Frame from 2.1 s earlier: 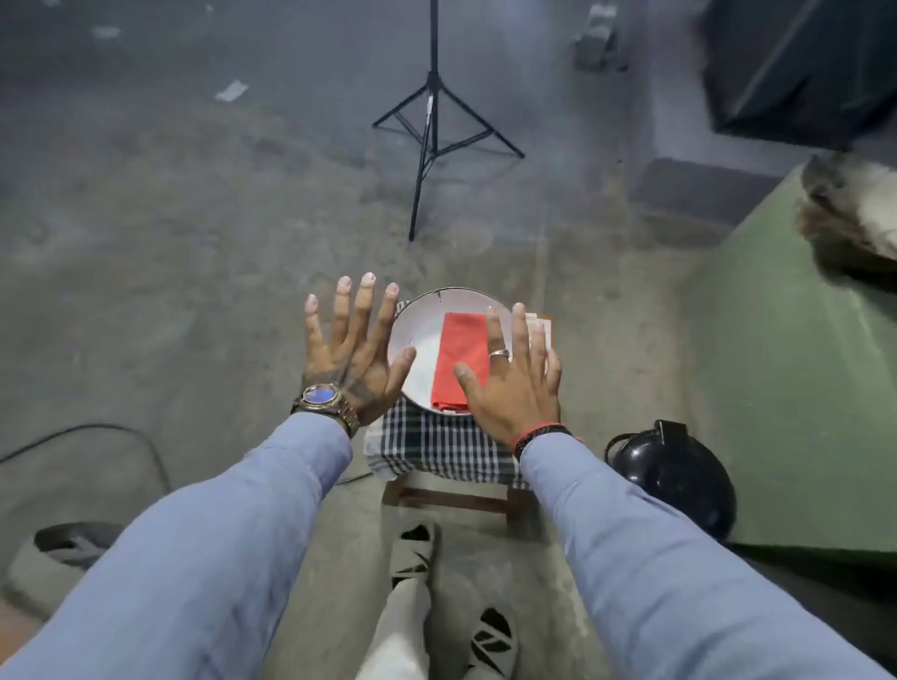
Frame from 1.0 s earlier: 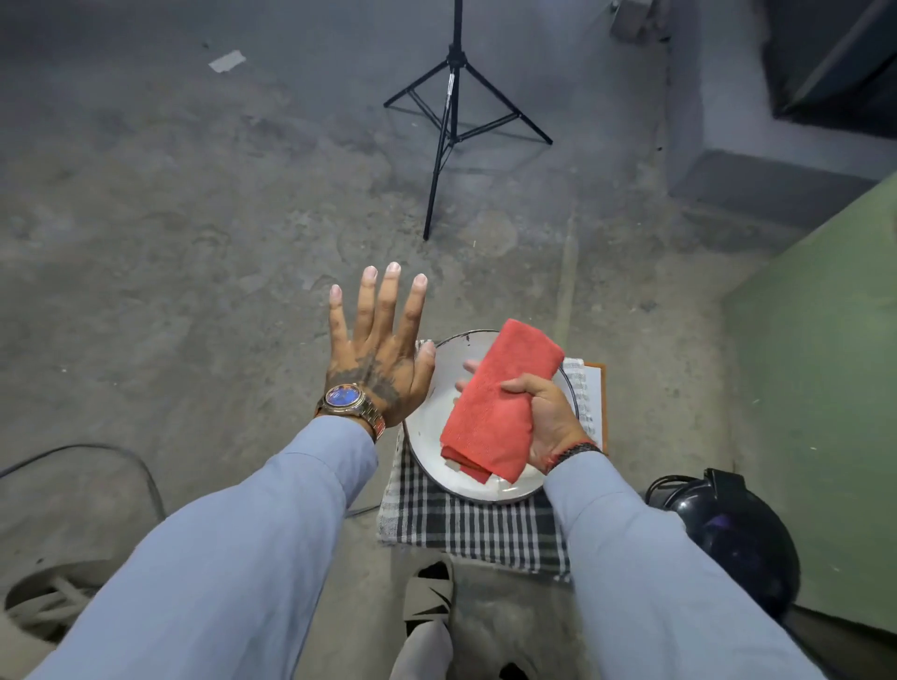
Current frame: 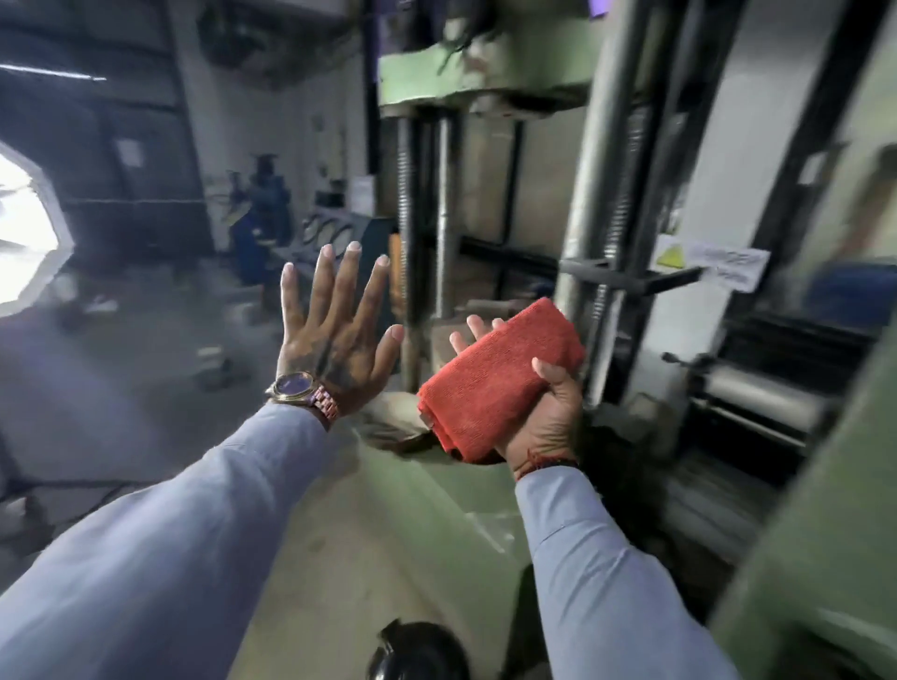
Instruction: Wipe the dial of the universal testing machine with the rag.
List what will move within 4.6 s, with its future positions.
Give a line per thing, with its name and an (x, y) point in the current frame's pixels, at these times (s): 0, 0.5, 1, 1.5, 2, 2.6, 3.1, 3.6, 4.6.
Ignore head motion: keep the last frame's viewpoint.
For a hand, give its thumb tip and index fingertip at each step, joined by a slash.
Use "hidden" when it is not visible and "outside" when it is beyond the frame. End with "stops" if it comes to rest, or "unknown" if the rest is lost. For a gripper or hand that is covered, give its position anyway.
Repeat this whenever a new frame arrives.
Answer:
red rag: (500, 380) outside outside outside outside outside outside outside outside
left hand: (415, 325)/(397, 259) outside outside outside outside outside outside outside outside
right hand: (548, 360)/(511, 324) outside outside outside outside outside outside outside outside

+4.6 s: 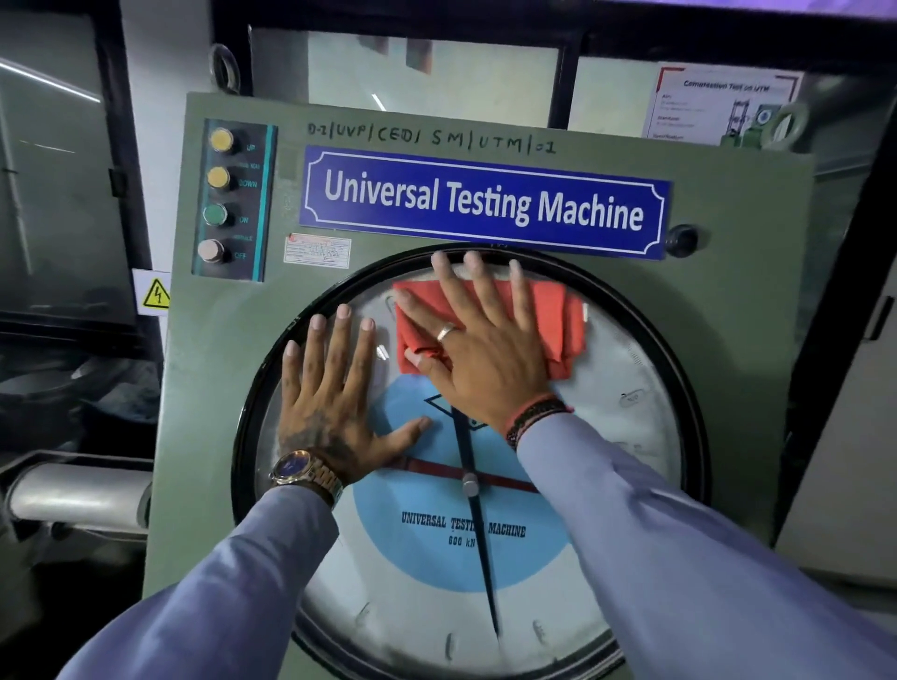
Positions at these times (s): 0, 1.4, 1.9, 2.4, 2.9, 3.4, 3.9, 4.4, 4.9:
red rag: (489, 328) (606, 367) (459, 327) (657, 392) (469, 253) (489, 258) (625, 310) (378, 271) (610, 304)
left hand: (425, 415)/(359, 321) (421, 416)/(352, 323) (410, 422)/(333, 334) (414, 424)/(337, 331) (409, 423)/(343, 331) (420, 416)/(358, 325) (437, 408)/(377, 318) (393, 432)/(329, 346) (455, 394)/(403, 298)
right hand: (423, 343)/(418, 278) (527, 340)/(551, 291) (391, 351)/(383, 284) (602, 357)/(644, 299) (374, 272)/(386, 240) (415, 280)/(425, 216) (537, 305)/(576, 240) (319, 332)/(292, 278) (529, 301)/(568, 257)

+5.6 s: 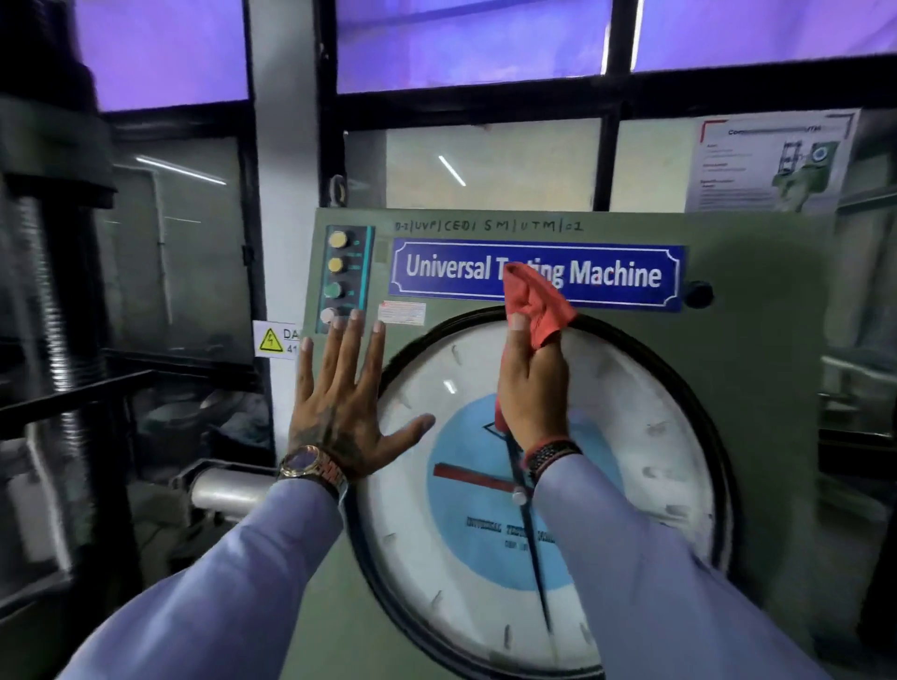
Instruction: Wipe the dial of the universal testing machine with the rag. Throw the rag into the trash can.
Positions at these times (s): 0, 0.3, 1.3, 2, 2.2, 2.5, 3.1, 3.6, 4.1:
red rag: (533, 315) (348, 431) outside outside outside outside outside outside outside
left hand: (420, 414)/(365, 325) (162, 451)/(77, 349) unknown
right hand: (522, 314)/(520, 304) (413, 394)/(357, 378) outside outside outside outside outside outside outside

